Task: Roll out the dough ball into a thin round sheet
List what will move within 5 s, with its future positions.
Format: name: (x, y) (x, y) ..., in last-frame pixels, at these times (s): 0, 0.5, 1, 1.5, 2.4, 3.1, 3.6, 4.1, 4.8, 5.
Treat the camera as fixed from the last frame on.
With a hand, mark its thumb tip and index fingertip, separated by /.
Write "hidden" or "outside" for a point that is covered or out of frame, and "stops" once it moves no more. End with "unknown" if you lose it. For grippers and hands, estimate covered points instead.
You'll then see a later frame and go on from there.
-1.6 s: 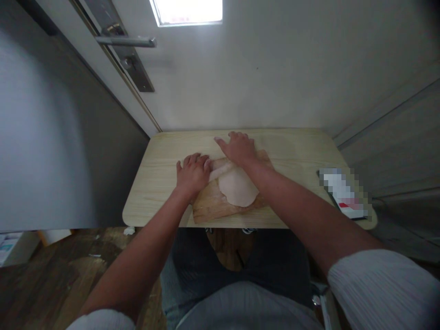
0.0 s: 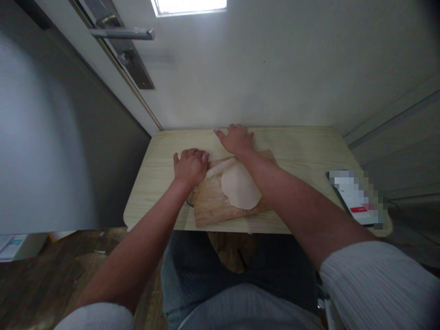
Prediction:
light wooden rolling pin: (220, 168) (220, 167) (227, 175) (237, 190) (250, 181) (245, 181) (233, 179) (240, 178) (238, 173) (238, 172)
wooden cutting board: (234, 189) (234, 189) (234, 189) (234, 189) (237, 184) (238, 181) (237, 184) stops
left hand: (207, 155)/(207, 158) (207, 154)/(206, 158) (219, 171)/(216, 162) (234, 204)/(228, 185) (233, 199)/(238, 171) (229, 185)/(230, 176) (221, 187)/(219, 177) (233, 165)/(227, 156) (230, 155)/(223, 157) (229, 152)/(222, 157)
right hand: (216, 129)/(229, 131) (216, 129)/(230, 131) (225, 149)/(234, 139) (251, 182)/(252, 165) (265, 190)/(264, 181) (262, 189)/(264, 183) (253, 160)/(255, 155) (252, 162)/(253, 150) (249, 150)/(252, 155) (248, 147)/(253, 154)

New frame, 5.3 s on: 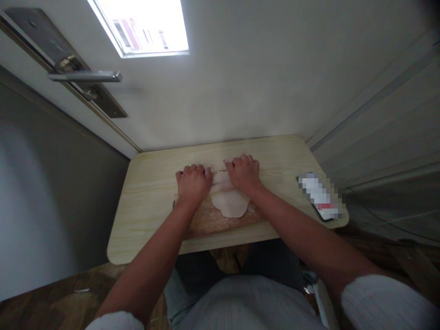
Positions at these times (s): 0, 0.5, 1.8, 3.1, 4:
light wooden rolling pin: (220, 187) (220, 185) (222, 183) (219, 177) (221, 181)
left hand: (209, 170)/(204, 174) (207, 166)/(203, 172) (213, 175)/(208, 175) (208, 162)/(205, 168) (212, 170)/(211, 166)
right hand: (227, 161)/(234, 166) (225, 156)/(232, 162) (228, 166)/(233, 168) (218, 151)/(228, 160) (225, 163)/(227, 155)

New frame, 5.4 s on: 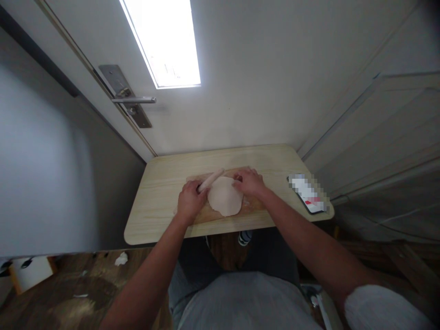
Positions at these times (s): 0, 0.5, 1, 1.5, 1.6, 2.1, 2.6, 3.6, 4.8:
light wooden rolling pin: (209, 181) (222, 193) (220, 193) (220, 190) (219, 189) (218, 187) (220, 185) (220, 182) (218, 176)
left hand: (207, 189)/(204, 185) (223, 200)/(220, 193) (213, 186)/(209, 179) (213, 180)/(210, 175) (212, 178)/(210, 175) (209, 174)/(206, 176) (215, 175)/(210, 176) (211, 169)/(208, 172) (211, 161)/(208, 167)
right hand: (236, 182)/(235, 179) (228, 176)/(229, 176) (226, 176)/(227, 176) (222, 172)/(227, 174) (222, 172)/(227, 173) (223, 171)/(228, 175) (225, 169)/(228, 170) (223, 166)/(228, 169) (221, 157)/(227, 161)

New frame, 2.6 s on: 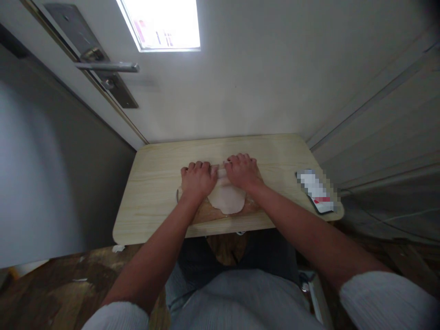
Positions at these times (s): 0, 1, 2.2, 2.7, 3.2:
light wooden rolling pin: (221, 181) (221, 176) (219, 169) (219, 170) (225, 181)
left hand: (216, 169)/(209, 169) (211, 161)/(207, 165) (211, 152)/(207, 159) (211, 155)/(208, 158) (220, 176)/(216, 168)
right hand: (227, 162)/(230, 163) (225, 159)/(230, 161) (222, 147)/(228, 152) (225, 150)/(229, 150) (231, 170)/(234, 160)

